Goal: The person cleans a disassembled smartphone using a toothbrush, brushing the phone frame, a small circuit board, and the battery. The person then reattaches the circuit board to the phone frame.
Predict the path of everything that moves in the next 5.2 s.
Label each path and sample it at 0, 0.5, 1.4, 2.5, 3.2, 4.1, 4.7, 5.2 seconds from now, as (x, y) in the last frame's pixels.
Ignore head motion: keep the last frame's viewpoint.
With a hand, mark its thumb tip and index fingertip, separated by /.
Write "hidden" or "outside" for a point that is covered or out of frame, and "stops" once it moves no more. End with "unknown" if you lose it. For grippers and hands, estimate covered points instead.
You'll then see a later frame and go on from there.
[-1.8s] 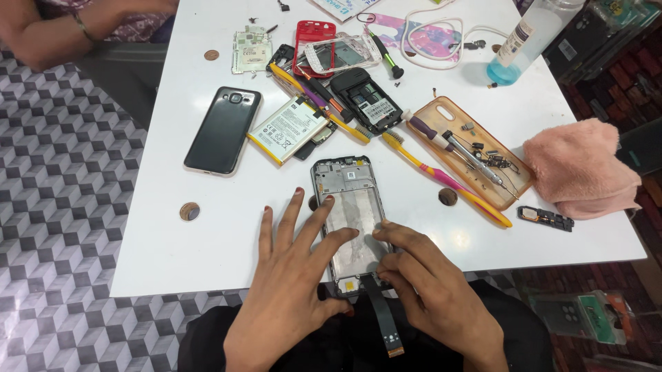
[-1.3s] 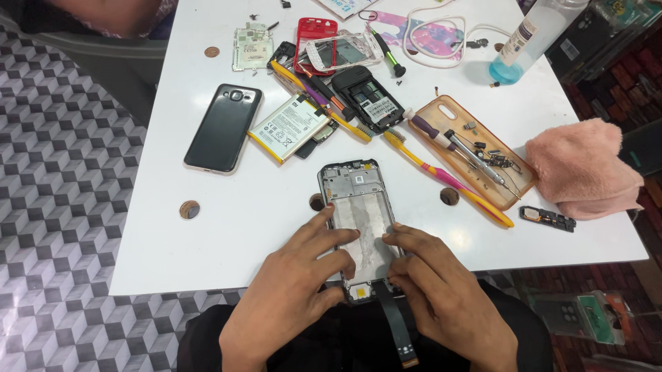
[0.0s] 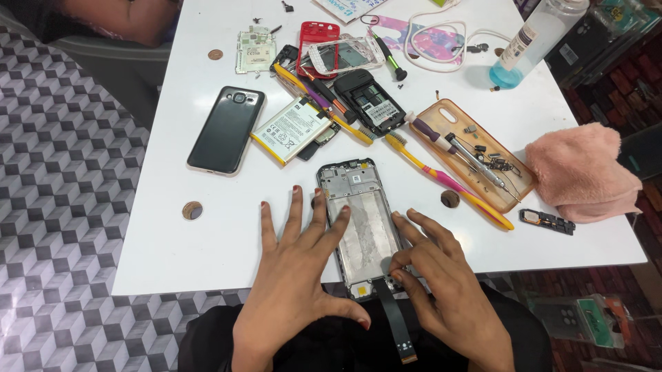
grey phone frame with black ribbon cable: (359, 227) (359, 225) (370, 218) (371, 217) (374, 216) stops
small black circuit board: (500, 163) (500, 163) (500, 163) (500, 163) (500, 163) (502, 155) (521, 358) (431, 282)
left hand: (374, 330)/(342, 206) (369, 319)/(345, 224) (374, 296)/(368, 273) (377, 289)/(383, 264) (381, 279)/(387, 258) (367, 264)/(369, 255) (382, 363)/(404, 360) (399, 316)/(405, 286)
right hand: (393, 279)/(397, 267) (397, 272)/(401, 260) (397, 269)/(401, 258) (511, 225)/(509, 216) (562, 225)/(568, 214) (511, 166)/(514, 154) (530, 351)/(532, 338) (449, 289)/(451, 270)

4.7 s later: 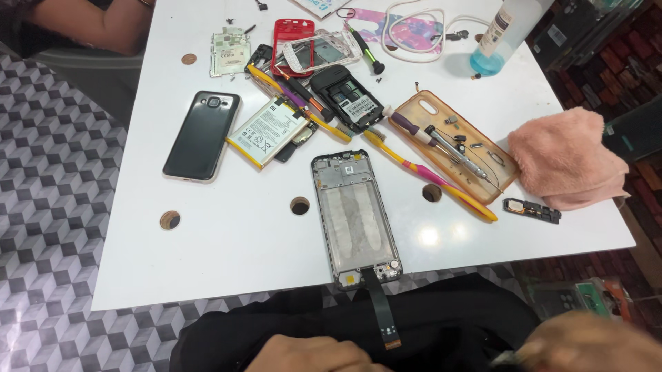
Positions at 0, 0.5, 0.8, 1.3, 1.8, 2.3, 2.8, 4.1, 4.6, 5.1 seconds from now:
small black circuit board: (504, 360) (413, 283) (394, 278) (387, 273) (385, 273) (389, 269) (391, 269) (375, 272) (371, 266) (376, 265)
left hand: (366, 368)/(388, 364) (380, 321)/(384, 290) (366, 293)/(366, 281) (367, 291)/(362, 280) (368, 289)/(365, 278) (371, 294)/(373, 277) (371, 293)/(371, 277) (363, 297)/(354, 281) (350, 285)/(350, 266) (339, 293)/(349, 273)
right hand: (517, 350)/(518, 338) (436, 289)/(436, 270) (422, 273)/(420, 254) (411, 277)/(406, 259) (400, 281)/(397, 257) (410, 271)/(409, 258) (422, 275)/(409, 257) (415, 276)/(399, 259) (409, 276)/(392, 261) (402, 271)/(386, 259)

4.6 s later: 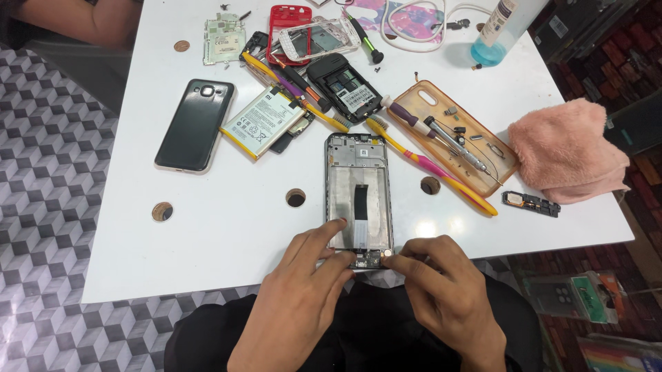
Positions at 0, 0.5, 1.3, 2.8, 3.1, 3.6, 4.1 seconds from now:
left hand: (348, 279)/(348, 260) (337, 286)/(347, 267) (350, 285)/(348, 274) (351, 274)/(352, 260) (353, 274)/(354, 260) (348, 275)/(351, 263) (352, 273)/(356, 251)
right hand: (408, 270)/(391, 255) (401, 264)/(385, 253) (398, 258)/(387, 244) (390, 252)/(385, 254) (392, 258)/(384, 255) (388, 260)/(382, 252) (376, 253)/(380, 260)

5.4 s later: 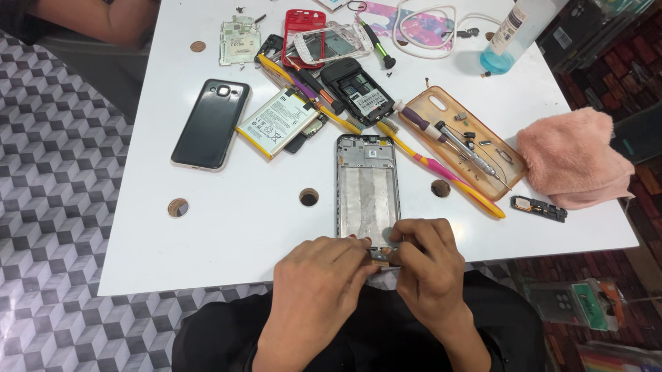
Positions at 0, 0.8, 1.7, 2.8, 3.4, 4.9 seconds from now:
grey phone frame with black ribbon cable: (368, 202) (367, 200) (369, 205) (369, 206) (359, 204) (393, 212)
small black circuit board: (381, 256) (384, 258) (391, 261) (396, 262) (389, 269) (399, 282)
left hand: (373, 269)/(364, 253) (372, 268)/(360, 255) (361, 284)/(357, 251) (350, 235)/(330, 185) (336, 230)/(326, 186) (385, 259)/(331, 194)
right hand: (401, 251)/(398, 257) (408, 250)/(395, 247) (394, 277)/(393, 243) (396, 274)/(399, 251) (392, 292)/(401, 248) (399, 285)/(398, 243)

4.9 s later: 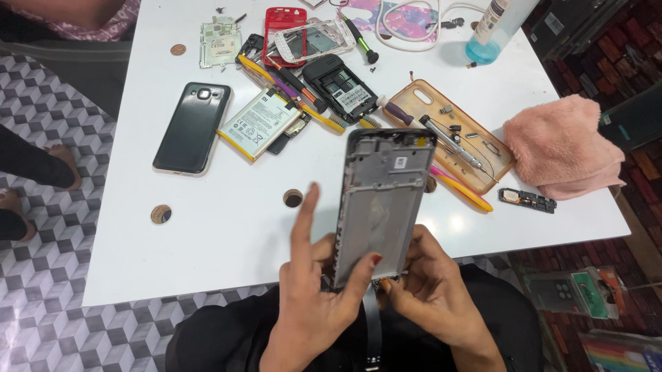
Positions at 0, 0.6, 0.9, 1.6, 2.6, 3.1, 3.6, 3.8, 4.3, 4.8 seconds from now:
grey phone frame with black ribbon cable: (379, 210) (372, 211) (387, 223) (368, 210) (333, 200) (340, 199) (342, 201) (350, 206) (347, 211) (353, 204)
small black circuit board: (387, 281) (376, 279) (378, 278) (385, 275) (376, 268) (372, 267) (366, 267) (364, 268) (365, 269) (372, 262)
left hand: (369, 259)/(313, 194) (367, 250)/(335, 214) (382, 256)/(350, 232) (369, 248)/(336, 214) (343, 233)/(300, 199) (340, 231)/(302, 194) (341, 232)/(307, 183) (335, 232)/(318, 196) (337, 242)/(329, 214) (332, 283)/(330, 248)
right hand: (386, 284)/(385, 241) (381, 278)/(377, 245) (387, 274)/(388, 246) (386, 279)/(384, 237) (375, 299)/(393, 213) (377, 282)/(371, 271) (367, 271)/(370, 260) (376, 265)/(374, 254) (374, 263)/(377, 244) (377, 278)/(375, 253)

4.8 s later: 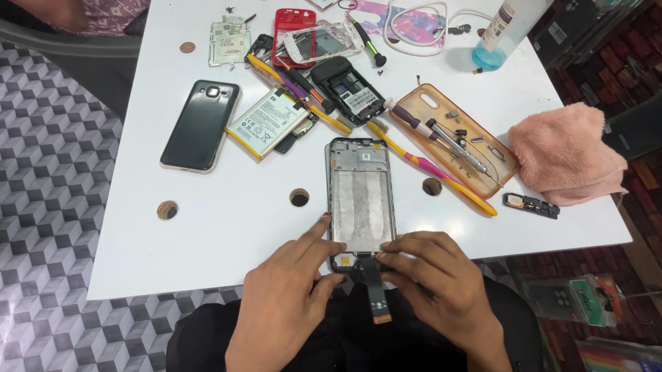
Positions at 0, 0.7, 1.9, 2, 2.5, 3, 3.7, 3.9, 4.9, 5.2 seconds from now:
left hand: (339, 282)/(337, 248) (346, 287)/(344, 256) (358, 277)/(340, 259) (358, 277)/(340, 259) (360, 275)/(342, 251) (358, 277)/(341, 253) (358, 276)/(340, 245) (358, 277)/(340, 252) (359, 278)/(340, 233) (361, 277)/(340, 251)
right hand: (384, 278)/(383, 253) (385, 272)/(383, 251) (387, 275)/(386, 256) (386, 279)/(386, 257) (384, 282)/(397, 259) (384, 278)/(395, 259) (377, 274)/(389, 255) (381, 274)/(385, 255) (391, 277)/(392, 255) (388, 281)/(392, 261)

